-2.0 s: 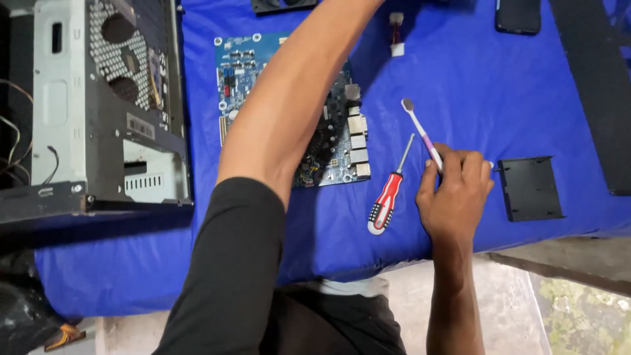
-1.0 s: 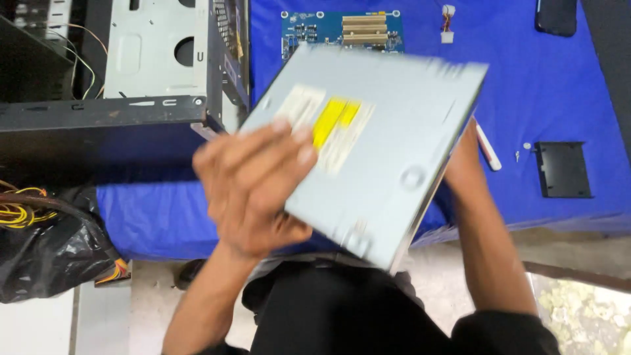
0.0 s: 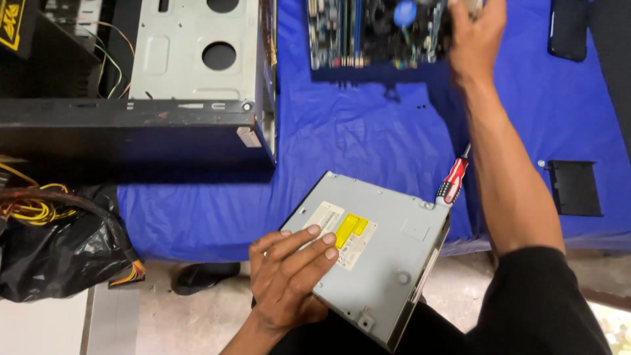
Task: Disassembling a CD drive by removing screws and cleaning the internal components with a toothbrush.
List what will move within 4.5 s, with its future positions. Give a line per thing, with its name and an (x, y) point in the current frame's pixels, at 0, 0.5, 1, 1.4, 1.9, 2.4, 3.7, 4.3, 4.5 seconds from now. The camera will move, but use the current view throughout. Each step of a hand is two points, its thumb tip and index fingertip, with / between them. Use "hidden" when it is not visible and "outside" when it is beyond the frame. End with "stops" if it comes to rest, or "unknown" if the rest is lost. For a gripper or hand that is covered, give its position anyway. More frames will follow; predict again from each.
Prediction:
CD drive: (367, 251) (372, 215) (370, 202) (369, 205) (376, 154) (368, 142) (377, 170) stops
blue motherboard: (383, 28) outside (375, 15) (375, 15) hidden hidden hidden hidden hidden
flag-pattern screwdriver: (455, 177) (455, 177) (455, 177) (455, 177) (455, 177) (459, 168) (452, 144) (501, 97) (472, 89)
pair of small black screws: (421, 106) (421, 106) (421, 106) (420, 115) (460, 111) (505, 107) (505, 107) hidden hidden
left hand: (319, 299)/(334, 256) (328, 234)/(346, 219) (328, 214)/(346, 204) (320, 223)/(343, 202) (341, 176)/(368, 151) (357, 155)/(371, 149) (338, 162)/(325, 125) (342, 154)/(341, 127) (342, 152)/(342, 127)
right hand: (458, 1)/outside outside (439, 3)/(454, 1) (426, 115)/(419, 115) (511, 109)/(501, 101) (442, 168)/(455, 151) (443, 159)/(462, 117) (532, 76)/(538, 59) (512, 66)/(519, 55)

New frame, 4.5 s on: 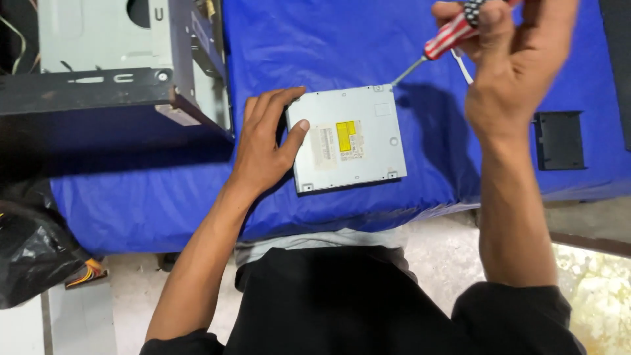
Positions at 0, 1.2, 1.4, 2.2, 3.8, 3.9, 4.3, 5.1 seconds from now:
flag-pattern screwdriver: (449, 35) (427, 18) (424, 17) (420, 25) (412, 30) (411, 28) (418, 18) (464, 7)
left hand: (304, 121)/(302, 91) (307, 118)/(303, 90) (307, 118)/(303, 90) (307, 120)/(303, 91) (307, 121)/(302, 91) (306, 121)/(303, 91) (308, 121)/(303, 91) (322, 108)/(319, 68)
right hand: outside (466, 9)/outside (461, 8)/outside (427, 2)/(445, 8) (410, 5)/outside (434, 7)/outside outside (443, 14)/(409, 19)

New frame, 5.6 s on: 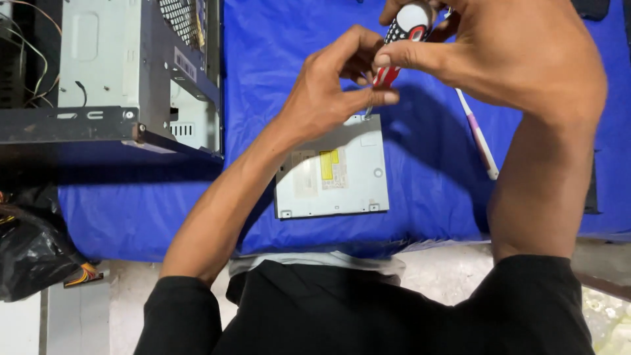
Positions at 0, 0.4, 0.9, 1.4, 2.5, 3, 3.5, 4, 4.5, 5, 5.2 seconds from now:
flag-pattern screwdriver: (392, 59) (375, 56) (366, 64) (361, 57) (360, 67) (262, 17) (277, 20) (288, 48) (279, 58) stops
small silver screw: hidden hidden hidden hidden hidden (345, 67) (363, 58) (360, 63) stops
left hand: (399, 98)/(384, 59) (370, 86)/(382, 63) (381, 102)/(369, 74) (371, 93)/(368, 64) (377, 97)/(362, 64) (298, 34)/(276, 10) (298, 35)/(278, 20) (289, 68)/(276, 48) (327, 134)/(320, 125) (324, 129)/(329, 117) (321, 126)/(328, 119)
right hand: (383, 48)/(393, 31) (365, 57)/(359, 33) (348, 65)/(359, 33) (341, 71)/(343, 15) (349, 51)/(340, 13) (361, 88)/(356, 60) (368, 62)/(362, 52) (377, 119)/(372, 97) (358, 214)/(385, 167) (363, 209)/(388, 176) (370, 214)/(391, 171)

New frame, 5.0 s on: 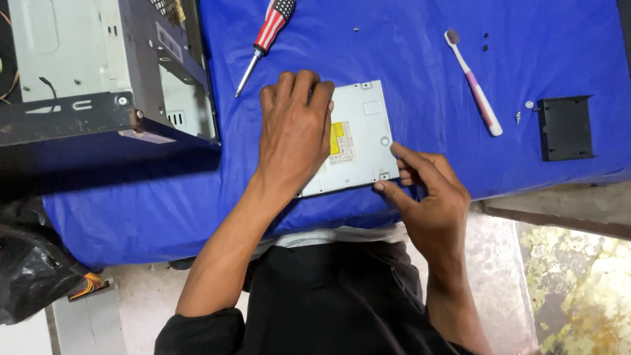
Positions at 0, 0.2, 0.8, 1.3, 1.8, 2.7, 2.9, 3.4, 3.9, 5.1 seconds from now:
left hand: (326, 104)/(330, 92) (323, 102)/(330, 93) (317, 101)/(327, 96) (314, 107)/(326, 99) (314, 99)/(331, 89) (295, 93)/(310, 86) (319, 172)/(306, 105) (324, 203)/(318, 116) (320, 201)/(322, 113) (321, 200)/(325, 116)
right hand: (375, 182)/(398, 146) (381, 187)/(399, 141) (407, 169)/(402, 141) (404, 168)/(396, 155) (400, 166)/(397, 151) (398, 158)/(390, 150) (380, 195)/(382, 139) (378, 188)/(373, 139) (390, 174)/(388, 139) (385, 183)/(379, 147)

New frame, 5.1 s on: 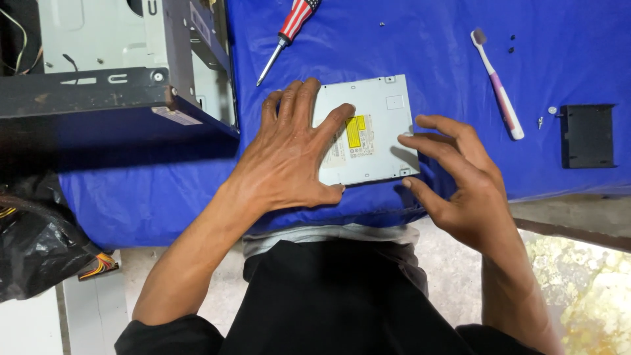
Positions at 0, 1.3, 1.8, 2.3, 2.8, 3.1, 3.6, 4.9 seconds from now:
silver metal drive cover: hidden (300, 89) (232, 70) (356, 51) outside outside outside hidden
pink and white toothbrush: (497, 85) (497, 85) (497, 85) (497, 85) (497, 85) (497, 85) hidden (479, 72)
left hand: (337, 194)/(347, 108) (303, 187)/(268, 60) (217, 125)/(259, 80) (295, 77)/(320, 61) (284, 55)/(285, 24) (284, 65)/(289, 45) (286, 65)/(292, 59) (382, 136)/(356, 74)
right hand: (404, 179)/(402, 142) (418, 145)/(414, 122) (404, 148)/(414, 110) (401, 93)/(421, 57) outside outside outside (483, 78)/(481, 52)

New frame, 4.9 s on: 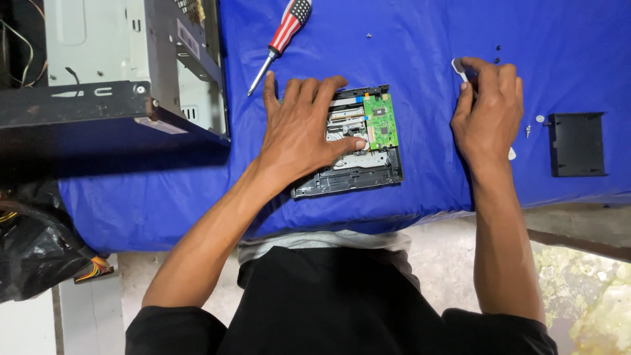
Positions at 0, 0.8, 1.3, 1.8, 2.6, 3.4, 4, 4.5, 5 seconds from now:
pink and white toothbrush: (463, 81) (477, 82) (383, 189) (347, 182) (362, 181) (368, 186) (374, 184) (351, 187) (367, 183)
left hand: (368, 143)/(342, 83) (318, 124)/(318, 86) (311, 123)/(311, 90) stops
right hand: (469, 86)/(466, 61) (484, 87)/(483, 69) (337, 179)/(341, 151) (334, 169)/(344, 156) (332, 157)/(354, 129) (339, 165)/(345, 138) (337, 161)/(353, 136) (321, 167)/(335, 141) (337, 161)/(347, 142)

